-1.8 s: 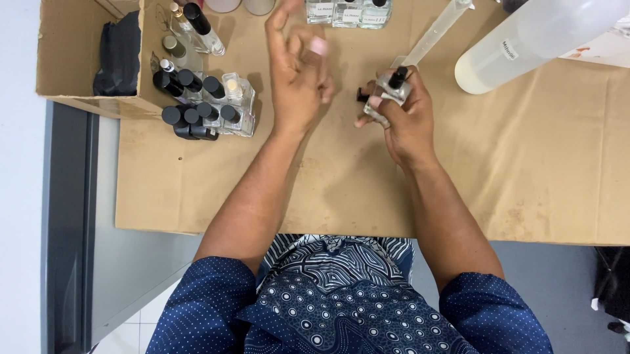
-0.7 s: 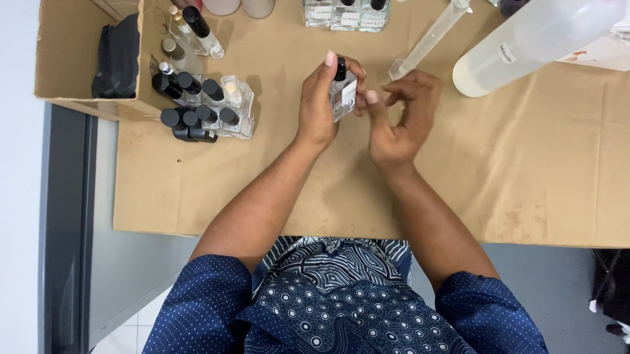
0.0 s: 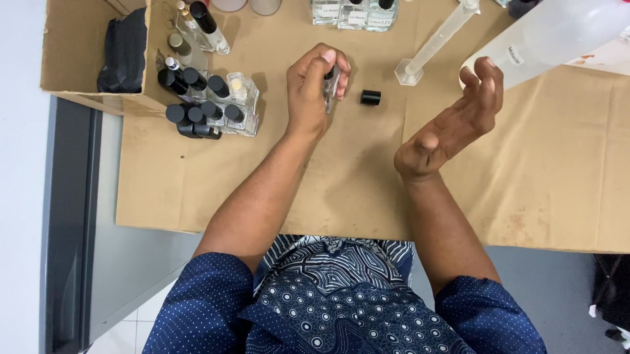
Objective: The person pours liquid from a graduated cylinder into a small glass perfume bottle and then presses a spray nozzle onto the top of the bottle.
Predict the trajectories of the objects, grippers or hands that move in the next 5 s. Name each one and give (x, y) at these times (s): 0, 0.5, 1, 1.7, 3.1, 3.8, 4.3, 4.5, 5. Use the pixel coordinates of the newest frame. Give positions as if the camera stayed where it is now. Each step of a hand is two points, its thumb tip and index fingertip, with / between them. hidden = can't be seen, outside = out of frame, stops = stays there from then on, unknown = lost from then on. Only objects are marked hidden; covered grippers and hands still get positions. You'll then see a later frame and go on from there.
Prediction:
clear square perfume bottle with white label: (332, 88) (332, 86) (333, 86) (330, 66) (378, 100) stops
black cylindrical cap: (370, 97) (370, 97) (370, 97) (370, 97) (392, 68) (390, 70) (390, 70) (391, 70) (387, 66)
left hand: (329, 54)/(344, 71) (330, 52)/(344, 69) (332, 52)/(345, 68) (344, 66)/(320, 50) (384, 103)/(386, 61) (384, 102)/(386, 64) (384, 103)/(386, 64) (385, 104)/(387, 64) (383, 98)/(384, 60)
right hand: (435, 139)/(486, 83) (418, 154)/(465, 97) (418, 146)/(451, 89) (360, 104)/(367, 70) (360, 112)/(400, 52) (365, 117)/(395, 53) (365, 117)/(393, 55) (364, 118)/(395, 55) (355, 116)/(401, 50)

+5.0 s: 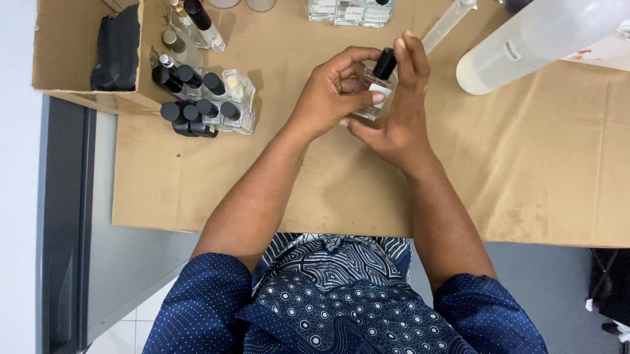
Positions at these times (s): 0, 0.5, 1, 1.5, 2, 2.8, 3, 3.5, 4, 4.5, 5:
clear square perfume bottle with white label: (375, 94) (355, 66) (375, 31) (377, 26) (385, 24) stops
black cylindrical cap: (385, 64) (367, 49) (380, 17) (384, 8) (393, 4) stops
grey metallic cap: (171, 39) (171, 39) (171, 39) (171, 39) (171, 39) (171, 39) (171, 39) (171, 39) (171, 39) (171, 39) (188, 37)
left hand: (381, 96)/(382, 58) (359, 71)/(360, 48) (378, 37)/(377, 8) (369, 36)/(369, 11) (343, 106)/(346, 92) (347, 103)/(351, 96) (348, 98)/(352, 91) (341, 95)/(341, 81) (338, 93)/(330, 90) (342, 96)/(329, 110) (335, 100)/(332, 111)
right hand: (353, 114)/(399, 47) (383, 87)/(415, 47) (395, 83)/(420, 50) (394, 81)/(416, 49) (347, 128)/(348, 92) (356, 117)/(359, 92) (356, 111)/(360, 85) (265, 80)/(249, 57) (247, 57)/(219, 45) (223, 38)/(204, 29) (202, 48)/(190, 31)

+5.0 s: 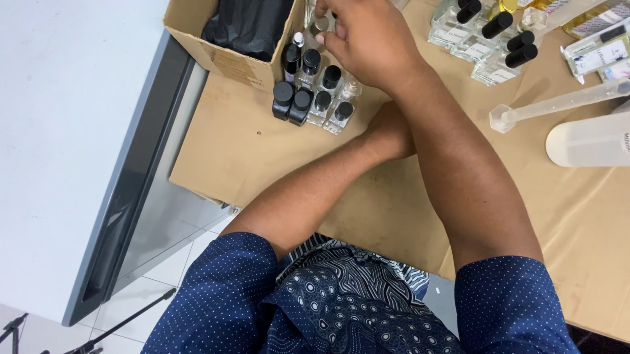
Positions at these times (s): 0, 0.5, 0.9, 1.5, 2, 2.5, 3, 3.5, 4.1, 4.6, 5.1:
frosted glass perfume bottle: (315, 41) (323, 43) (397, 52) (456, 122) (451, 122) (444, 119) (444, 108) (444, 118) (443, 123) (447, 117) (444, 117)
grey metallic cap: (321, 25) (334, 29) (431, 43) (492, 119) (490, 123) (516, 122) (474, 128) (488, 130) stops
silver spray nozzle with dip tube: hidden hidden hidden hidden hidden (488, 119) (483, 95) (490, 118) stops
left hand: (420, 125)/(414, 136) (420, 125)/(412, 135) (444, 125)/(435, 123) (467, 138)/(470, 116) (462, 138)/(462, 121) (457, 135)/(454, 118) (459, 118)/(453, 104) (460, 132)/(459, 116) (466, 139)/(465, 121) (464, 129)/(465, 112) (465, 121)/(464, 112)
right hand: (324, 38)/(321, 17) (330, 35)/(332, 21) (418, 48)/(431, 31) (501, 101)/(499, 118) (482, 106)/(489, 117) (513, 98)/(517, 118) (461, 132)/(470, 122) (499, 103)/(490, 134) (484, 105)/(496, 142) (502, 111)/(501, 96) (489, 110)/(489, 118)

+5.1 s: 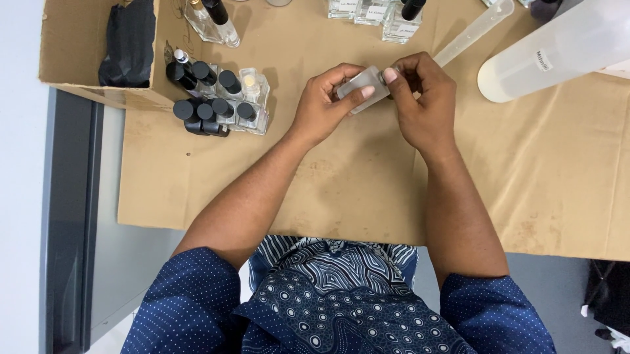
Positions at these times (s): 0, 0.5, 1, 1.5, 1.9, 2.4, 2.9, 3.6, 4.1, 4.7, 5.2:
frosted glass perfume bottle: (361, 89) (357, 88) (345, 86) (351, 69) (359, 78) (356, 78) (363, 87) stops
silver spray nozzle with dip tube: (386, 78) (386, 76) (404, 68) (414, 62) (395, 75) (387, 73) (406, 80) hidden hidden hidden hidden
clear plastic graduated cylinder: (470, 35) (470, 35) (470, 35) (470, 35) (470, 35) (470, 35) (470, 35) (467, 33) (527, 8) outside outside
large plastic squeeze bottle with red cap: (558, 49) (558, 49) (558, 49) (558, 49) (558, 49) (558, 49) (558, 49) (578, 38) stops
left hand: (370, 89)/(371, 80) (362, 82)/(367, 79) (350, 71)/(358, 70) (348, 67)/(350, 48) (366, 87)/(360, 68) (360, 91)/(360, 65) (395, 99)/(389, 77) (468, 42)/(478, 8) (528, 23)/outside (521, 16)/outside (519, 12)/outside
right hand: (389, 71)/(393, 80) (392, 77)/(384, 67) (412, 68)/(406, 61) (416, 67)/(420, 60) (401, 81)/(403, 77) (399, 75)/(399, 68) outside (555, 55)/outside (538, 46)/outside (531, 41)/(625, 25) (535, 39)/(623, 24)

